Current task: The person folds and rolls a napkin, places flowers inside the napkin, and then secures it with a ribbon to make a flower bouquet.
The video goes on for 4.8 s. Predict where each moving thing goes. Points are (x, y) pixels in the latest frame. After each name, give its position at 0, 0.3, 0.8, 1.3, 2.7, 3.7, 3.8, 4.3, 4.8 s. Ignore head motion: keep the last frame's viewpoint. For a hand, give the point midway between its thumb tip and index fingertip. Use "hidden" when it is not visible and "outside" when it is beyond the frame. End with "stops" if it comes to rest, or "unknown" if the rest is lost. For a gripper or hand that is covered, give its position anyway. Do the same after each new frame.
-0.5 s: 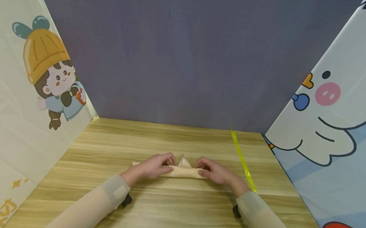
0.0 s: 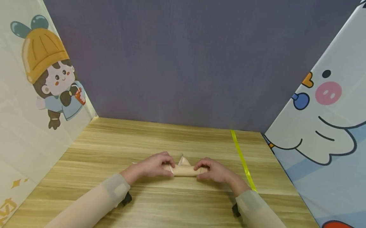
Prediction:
right hand: (197, 175) (197, 175) (197, 172) (197, 171) (194, 171) (192, 169) stops

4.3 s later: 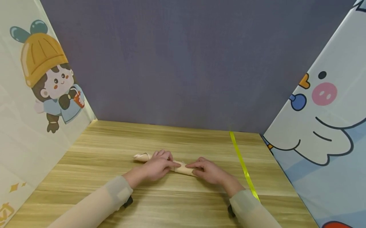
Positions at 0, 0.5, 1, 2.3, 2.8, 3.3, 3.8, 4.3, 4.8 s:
left hand: (177, 169) (178, 169) (178, 169) (179, 170) (179, 171) (180, 172) (180, 173) (180, 176) (179, 171)
right hand: (191, 170) (190, 170) (190, 171) (188, 177) (184, 180) (186, 174) (184, 164) (182, 167) (182, 168)

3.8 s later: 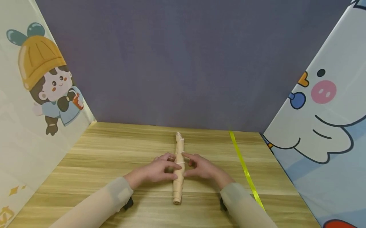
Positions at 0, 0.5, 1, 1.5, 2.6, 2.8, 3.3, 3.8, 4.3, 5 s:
right hand: (183, 165) (182, 168) (182, 168) (182, 168) (182, 169) (182, 169) (182, 169) (185, 167) (217, 156) (249, 167)

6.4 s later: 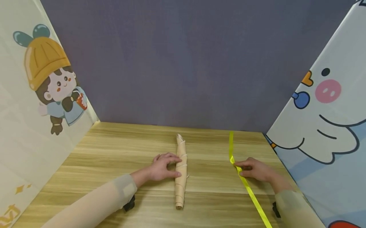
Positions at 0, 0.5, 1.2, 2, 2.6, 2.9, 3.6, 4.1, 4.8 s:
yellow ribbon: (239, 170) (230, 162) (211, 137) (189, 108) (188, 110) (181, 108) (179, 121) (187, 137) (186, 138)
right hand: (240, 171) (233, 162) (216, 136) (194, 108) (190, 111) (182, 109) (180, 123) (194, 138) (204, 138)

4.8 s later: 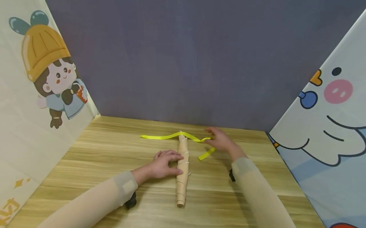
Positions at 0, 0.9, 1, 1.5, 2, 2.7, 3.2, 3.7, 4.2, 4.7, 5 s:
yellow ribbon: (189, 136) (189, 136) (189, 136) (188, 135) (186, 131) (177, 135) (173, 136) (177, 140) (190, 138) stops
right hand: (207, 136) (202, 142) (200, 142) (193, 138) (191, 134) (186, 133) (175, 137) (188, 132) (217, 144) (225, 141) (231, 145)

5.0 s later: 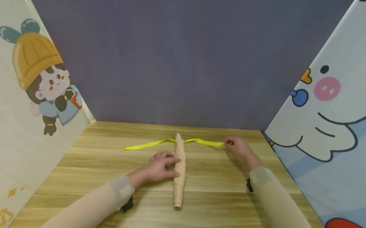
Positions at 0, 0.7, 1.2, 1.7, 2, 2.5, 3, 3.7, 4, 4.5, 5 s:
right hand: (226, 145) (210, 137) (204, 141) (206, 142) (212, 141) (218, 156) (216, 150) (224, 154) (229, 156) (214, 152) (203, 153)

